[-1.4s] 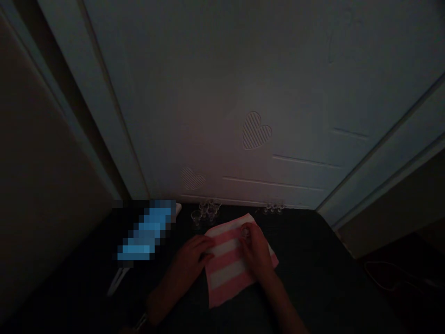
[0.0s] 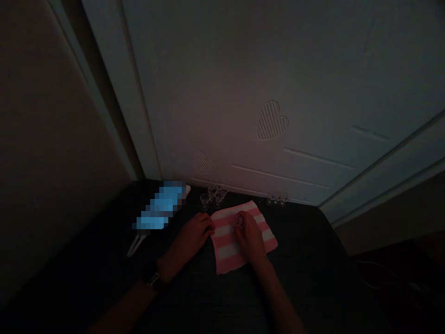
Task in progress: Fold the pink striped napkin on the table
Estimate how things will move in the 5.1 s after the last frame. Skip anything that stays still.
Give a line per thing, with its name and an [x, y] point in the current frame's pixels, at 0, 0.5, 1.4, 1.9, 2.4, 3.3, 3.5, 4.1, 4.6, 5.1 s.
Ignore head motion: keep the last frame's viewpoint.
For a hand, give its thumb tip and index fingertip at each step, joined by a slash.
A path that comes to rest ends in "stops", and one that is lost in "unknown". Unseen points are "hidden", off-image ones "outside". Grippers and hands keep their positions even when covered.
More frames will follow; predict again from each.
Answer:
small clear glass: [239, 221] [261, 216] [228, 231] [224, 231] [264, 220] [223, 233] [230, 231] [259, 219] [245, 227] [248, 227]
right hand: [236, 228]/[234, 218] [259, 220]/[259, 211] [226, 238]/[227, 232] [223, 239]/[223, 233] [261, 225]/[262, 219] [221, 241]/[220, 230] [229, 238]/[227, 226] [257, 222]/[257, 213] [238, 234]/[238, 233] [241, 227]/[242, 225]

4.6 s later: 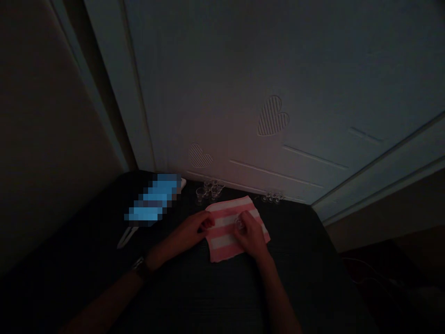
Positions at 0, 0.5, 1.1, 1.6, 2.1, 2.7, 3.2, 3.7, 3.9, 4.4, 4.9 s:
small clear glass: [240, 223] [243, 223] [223, 227] [242, 221] [252, 218] [225, 229] [247, 225] [226, 228] [231, 227] [233, 225] [231, 229]
left hand: [209, 231]/[214, 226] [210, 232]/[215, 227] [213, 233]/[218, 219] [212, 233]/[218, 220] [212, 233]/[218, 221] [214, 234]/[219, 220] [213, 235]/[220, 222] [215, 235]/[217, 234] stops
right hand: [233, 230]/[233, 228] [237, 222]/[237, 221] [222, 232]/[222, 229] [237, 223]/[237, 221] [250, 221]/[249, 218] [226, 228]/[221, 227] [239, 224]/[239, 219] [224, 232]/[224, 229] [230, 228]/[230, 226] [228, 227]/[228, 227] [229, 230]/[229, 231]

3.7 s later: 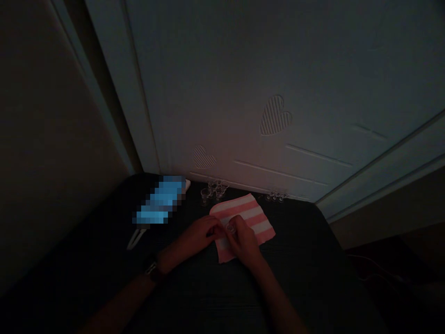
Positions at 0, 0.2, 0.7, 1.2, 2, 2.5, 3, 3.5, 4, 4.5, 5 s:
pink and white striped napkin: [241, 226] [241, 226] [241, 226] [244, 232] [245, 235] stops
small clear glass: [232, 227] [236, 226] [238, 224] [236, 228] [231, 225] [234, 224] [236, 223] [256, 216] [250, 224] [282, 217] [295, 218]
left hand: [221, 235]/[222, 233] [219, 234]/[221, 235] [219, 234]/[221, 234] [219, 232]/[219, 234] [215, 224]/[218, 226] stops
right hand: [229, 231]/[229, 228] [235, 228]/[235, 225] [233, 226]/[233, 226] [235, 229]/[234, 230] [227, 227]/[228, 227] [229, 224]/[230, 226] [232, 222]/[233, 225] [253, 217]/[253, 222] [247, 222]/[247, 227] [275, 213]/[276, 218] [301, 214]/[294, 220]

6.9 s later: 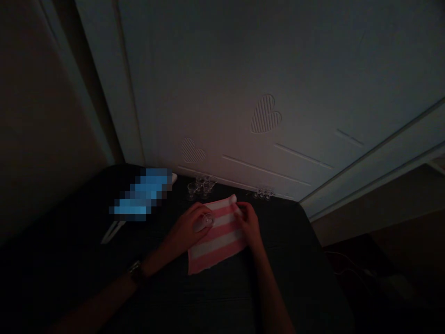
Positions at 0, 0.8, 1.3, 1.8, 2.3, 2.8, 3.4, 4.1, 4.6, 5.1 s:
pink and white striped napkin: [218, 235] [217, 234] [207, 236] [206, 235] [216, 242] [216, 242] [215, 240] [212, 238] [206, 241] [206, 236]
small clear glass: [206, 222] [209, 222] [207, 223] [212, 221] [218, 227] [219, 223] [214, 220] [209, 219] [209, 219] [206, 215]
left hand: [210, 223]/[214, 219] [214, 226]/[213, 220] [212, 227]/[213, 219] [211, 224]/[211, 223] [210, 231]/[214, 227] [215, 240]/[223, 237] [211, 227]/[217, 219] [204, 223]/[208, 217] [202, 216]/[209, 209] [201, 213]/[208, 205]
right hand: [239, 215]/[239, 205] [242, 212]/[243, 203] [224, 224]/[221, 213] [222, 219]/[221, 211] [226, 217]/[221, 214] [227, 215]/[221, 214] [230, 213]/[228, 212] [222, 215]/[221, 217] [219, 219]/[218, 219] [219, 221]/[220, 219]

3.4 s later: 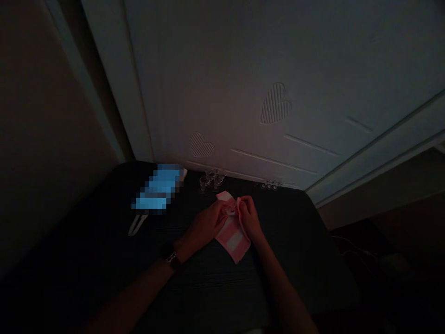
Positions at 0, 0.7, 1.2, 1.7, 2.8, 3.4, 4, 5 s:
pink and white striped napkin: [232, 228] [229, 226] [224, 229] [224, 225] [224, 227] [226, 228] [222, 229] [221, 229]
small clear glass: [229, 210] [225, 209] [224, 209] [221, 205] [221, 206] [222, 208] [223, 206] [219, 211]
left hand: [228, 216]/[232, 209] [221, 213]/[224, 208] [218, 207]/[224, 200] [217, 204]/[222, 197] [218, 207]/[222, 198] [219, 205]/[225, 199] [217, 206]/[222, 199] [216, 206]/[220, 198]
right hand: [243, 203]/[241, 202] [237, 205]/[236, 207] [235, 209]/[234, 209] [234, 210]/[235, 209] [238, 209]/[238, 209] [241, 208]/[239, 211] [235, 210]/[234, 209] [234, 212]/[234, 211]

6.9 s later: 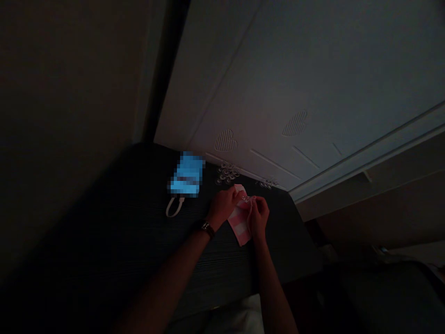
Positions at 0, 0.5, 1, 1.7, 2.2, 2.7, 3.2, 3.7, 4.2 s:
left hand: [242, 194]/[237, 199] [244, 194]/[242, 195] [243, 195]/[245, 191] [245, 197]/[245, 195] [245, 196]/[243, 197] [240, 196]/[239, 195] [245, 198]/[246, 196] [248, 202]/[248, 199] [247, 202]/[248, 201]

